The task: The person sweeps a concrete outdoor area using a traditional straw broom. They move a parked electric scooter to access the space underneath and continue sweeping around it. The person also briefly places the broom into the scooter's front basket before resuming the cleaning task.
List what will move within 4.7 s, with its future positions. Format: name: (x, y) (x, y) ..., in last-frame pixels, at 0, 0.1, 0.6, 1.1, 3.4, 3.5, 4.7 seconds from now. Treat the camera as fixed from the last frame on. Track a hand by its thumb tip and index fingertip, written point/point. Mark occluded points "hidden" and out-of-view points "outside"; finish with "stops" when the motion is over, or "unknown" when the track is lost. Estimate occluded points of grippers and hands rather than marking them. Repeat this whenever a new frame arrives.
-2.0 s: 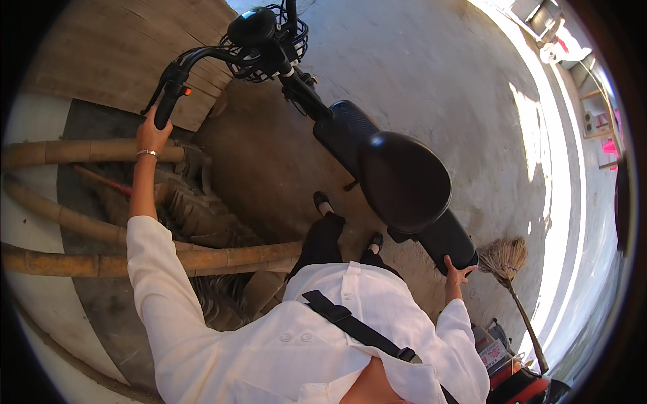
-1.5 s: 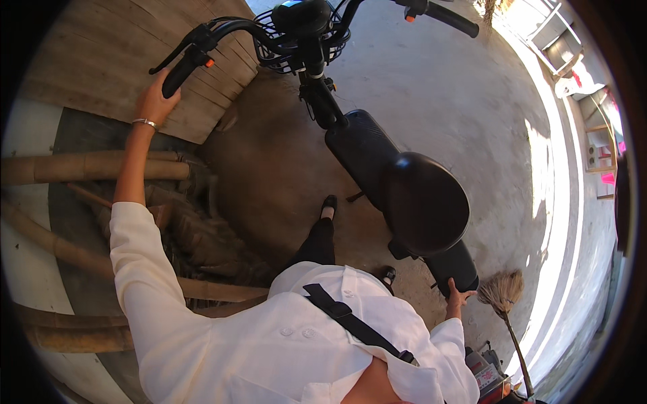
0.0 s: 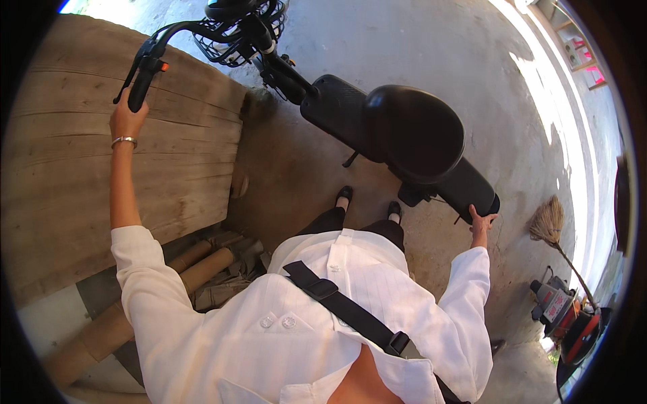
black electric scooter: (374, 126) (375, 129) (355, 134) (358, 131) (362, 121) stops
straw broom: (561, 252) (561, 252) (561, 252) (561, 252) (561, 252) (561, 252) (567, 205)
left hand: (143, 100)/(135, 88) (141, 108)/(131, 96) (134, 148)/(122, 141) (142, 146)/(128, 136) (567, 225)/(572, 220) (571, 224)/(575, 218) unknown
right hand: (471, 207)/(497, 217) (468, 208)/(495, 218) (457, 221)/(486, 231) (442, 239)/(462, 246) (575, 293)/(573, 289) (577, 295)/(575, 292) (590, 212)/(589, 211)

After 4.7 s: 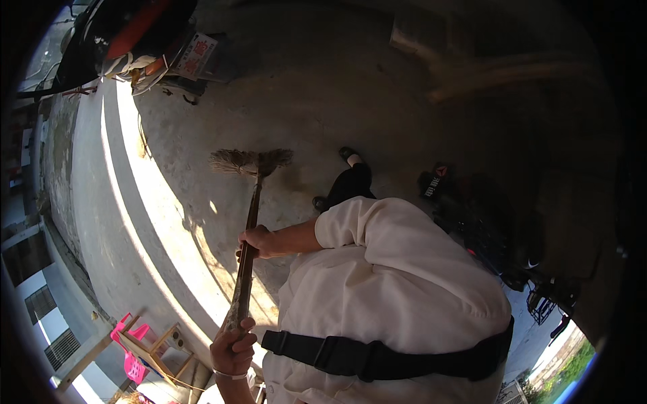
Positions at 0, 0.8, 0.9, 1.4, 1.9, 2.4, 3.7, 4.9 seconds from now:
straw broom: (253, 212) (438, 150) (449, 150) (458, 142) (416, 141) (418, 140) (412, 133) (401, 165)
left hand: (235, 330)/(242, 305) (345, 216)/(369, 169) (383, 190)/(395, 157) (438, 149)/(434, 149) (372, 167)/(365, 162) (341, 185)/(344, 158) (391, 199)/(389, 193) (371, 248)/(379, 243)
right hand: (239, 235)/(243, 236) (405, 144)/(407, 153) (421, 144)/(423, 151) (430, 143)/(429, 144) (367, 148)/(367, 153) (380, 145)/(379, 150) (381, 155)/(383, 156) (375, 188)/(376, 191)

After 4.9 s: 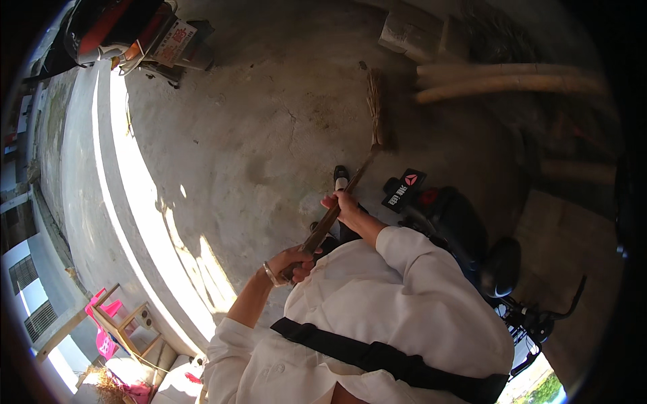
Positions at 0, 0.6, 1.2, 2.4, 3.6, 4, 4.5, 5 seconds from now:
straw broom: (359, 175) (274, 245) (337, 242) (376, 124) (288, 35) outside outside outside
left hand: (307, 260)/(318, 255) (270, 341)/(277, 331) (304, 322)/(312, 313) (336, 184)/(344, 183) (240, 76)/(255, 81) (289, 4)/(297, 11) outside outside
right hand: (332, 193)/(332, 196) (265, 262)/(267, 266) (324, 252)/(326, 255) (349, 150)/(349, 151) (272, 76)/(272, 77) (320, 27)/(321, 27) (293, 11)/(294, 11) (296, 14)/(297, 12)

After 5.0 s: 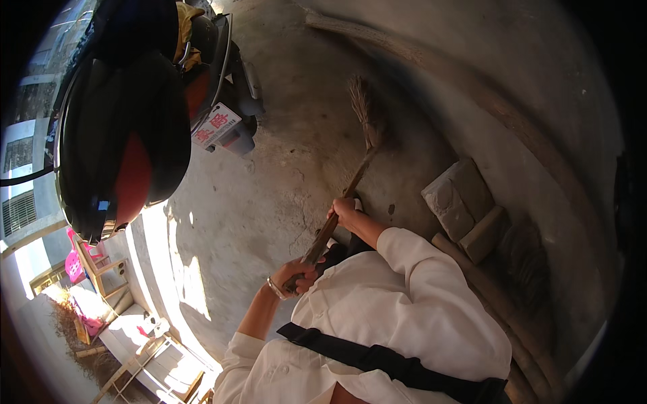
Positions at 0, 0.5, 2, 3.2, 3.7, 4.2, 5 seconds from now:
straw broom: (359, 174) (310, 107) (300, 201) (326, 244) (283, 286) (280, 256) (228, 271)
left hand: (313, 269)/(323, 260) (302, 203)/(311, 195) (303, 329)/(315, 316) (324, 327)/(332, 318) (317, 354)/(320, 344) (274, 316)/(281, 311) (245, 340)/(250, 332)
right hand: (334, 200)/(334, 203) (304, 140)/(305, 145) (303, 251)/(308, 253) (332, 253)/(337, 254) (297, 287)/(304, 286) (289, 248)/(294, 249) (250, 274)/(254, 276)

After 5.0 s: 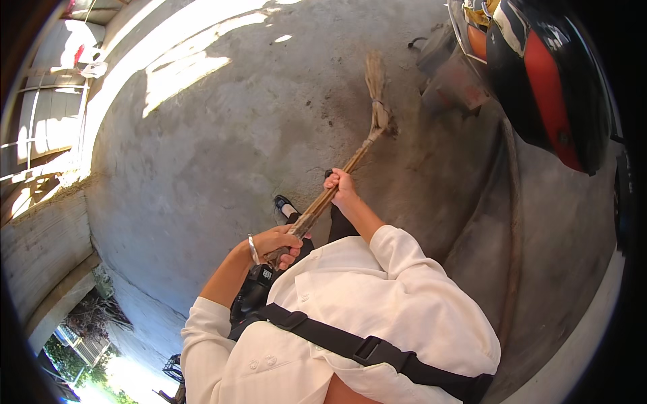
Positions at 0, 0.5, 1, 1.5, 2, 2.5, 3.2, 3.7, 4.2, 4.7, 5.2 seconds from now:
straw broom: (361, 151) (333, 198) (261, 159) (316, 221) (220, 189) (320, 151) (258, 96) (340, 69) (285, 95) (223, 115) (242, 168)
left hand: (301, 242)/(308, 236) (262, 253)/(269, 251) (223, 266)/(229, 253) (248, 265)/(254, 262) (186, 282)/(191, 271) (256, 232)/(262, 224) (220, 181)/(224, 177) (295, 125)/(302, 125) (241, 170)/(254, 166) (231, 212)/(237, 202) (224, 247)/(230, 243)
right hand: (334, 168)/(340, 176) (310, 206)/(308, 208) (251, 173)/(253, 179) (304, 215)/(305, 219) (212, 200)/(214, 205) (309, 160)/(310, 168) (246, 127)/(248, 132) (333, 91)/(335, 95) (283, 130)/(283, 131) (237, 142)/(242, 146) (259, 180)/(261, 181)

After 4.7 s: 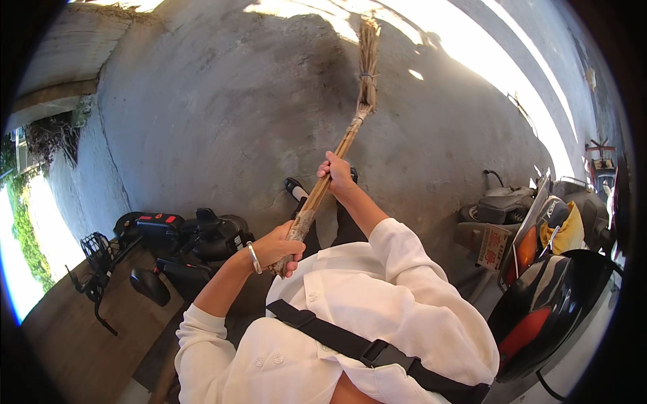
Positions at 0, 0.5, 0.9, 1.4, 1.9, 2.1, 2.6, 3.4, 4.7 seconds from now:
straw broom: (351, 133) (317, 180) (241, 137) (260, 187) (196, 177) (191, 171) (209, 192) (216, 132) (122, 148)
left hand: (305, 249)/(308, 234) (258, 248)/(263, 243) (214, 230)/(219, 219) (211, 265)/(217, 258) (190, 264)/(192, 260) (191, 264)/(197, 261) (201, 189)/(207, 191) (158, 206)/(188, 185) (39, 228)/(38, 218)
right hand: (330, 152)/(331, 159) (310, 185)/(311, 188) (249, 144)/(250, 151) (267, 196)/(268, 199) (216, 182)/(219, 187) (213, 187)/(217, 189) (232, 193)/(237, 187) (215, 131)/(218, 126) (114, 134)/(116, 135)

